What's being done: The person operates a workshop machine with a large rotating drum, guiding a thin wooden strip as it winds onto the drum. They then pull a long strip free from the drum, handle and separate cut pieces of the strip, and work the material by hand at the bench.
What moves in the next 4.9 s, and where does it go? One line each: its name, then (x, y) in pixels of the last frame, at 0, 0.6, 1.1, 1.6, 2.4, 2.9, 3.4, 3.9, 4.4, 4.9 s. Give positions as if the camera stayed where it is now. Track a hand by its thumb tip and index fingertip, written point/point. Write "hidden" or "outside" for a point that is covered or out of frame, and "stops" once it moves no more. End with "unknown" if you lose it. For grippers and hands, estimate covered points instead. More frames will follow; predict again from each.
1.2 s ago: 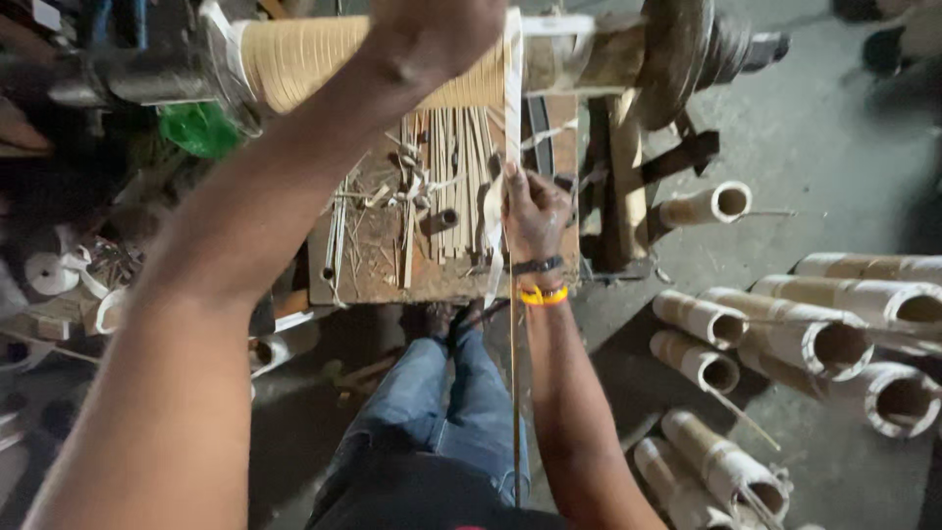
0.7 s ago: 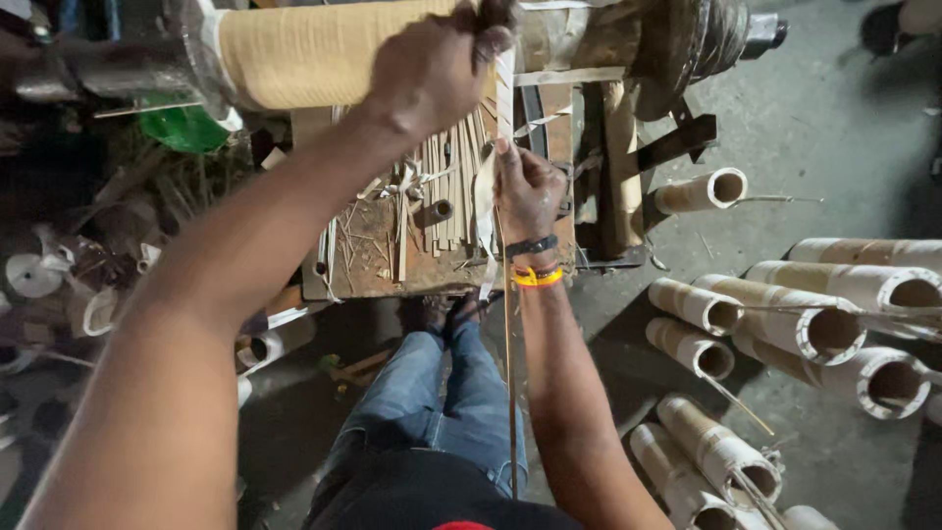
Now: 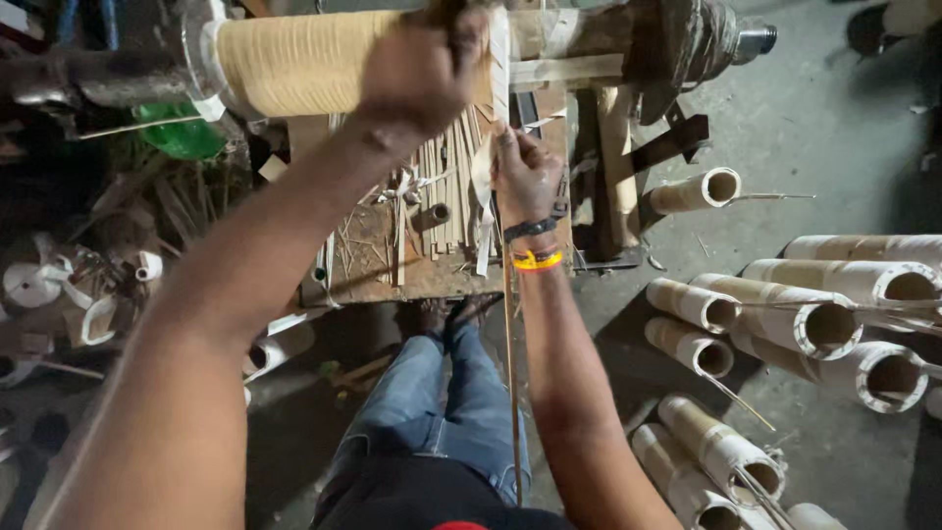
hammer with dark handle: (459, 21) (457, 14) (489, 11) outside outside (388, 231) (365, 240) stops
white cloth tape: (497, 130) (487, 136) (483, 131) (483, 120) (483, 110) (473, 124) (525, 114) (501, 131) (455, 120) (461, 123)
long thin tan strip: (509, 339) (507, 339) (506, 338) (506, 324) (506, 305) (449, 251) (443, 277) (470, 309) (563, 225) (422, 202)
left hand: (482, 18)/(463, 6) (476, 5)/outside (487, 35)/(463, 47) unknown
right hand: (504, 127)/(494, 146) (500, 93)/(491, 122) (503, 81)/(494, 115) (503, 56)/(495, 94) (507, 51)/(508, 82) (521, 54)/(517, 81) (542, 65)/(538, 90) (575, 54)/(588, 74) (611, 2)/(631, 11) (452, 165)/(471, 162)

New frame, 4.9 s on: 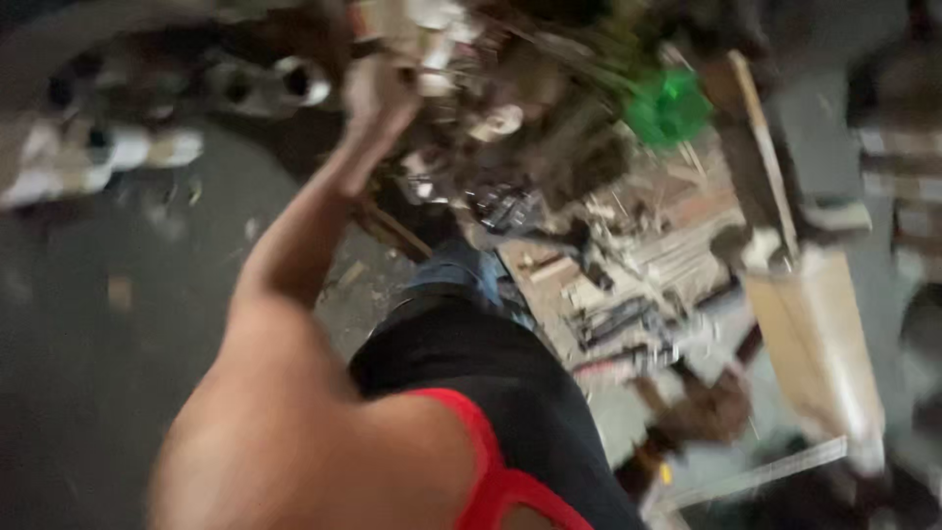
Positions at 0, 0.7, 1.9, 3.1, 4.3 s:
short tan strip piece: hidden hidden hidden (747, 479) (754, 362)
left hand: (416, 73)/(424, 72) (405, 254)/(413, 229) (459, 252)/(478, 223) (692, 446)/(713, 450) (719, 364)/(733, 369)
right hand: (711, 377)/(716, 386) (594, 289)/(598, 302) (605, 336)/(595, 325) (740, 480)/(794, 502) (777, 375)/(793, 370)

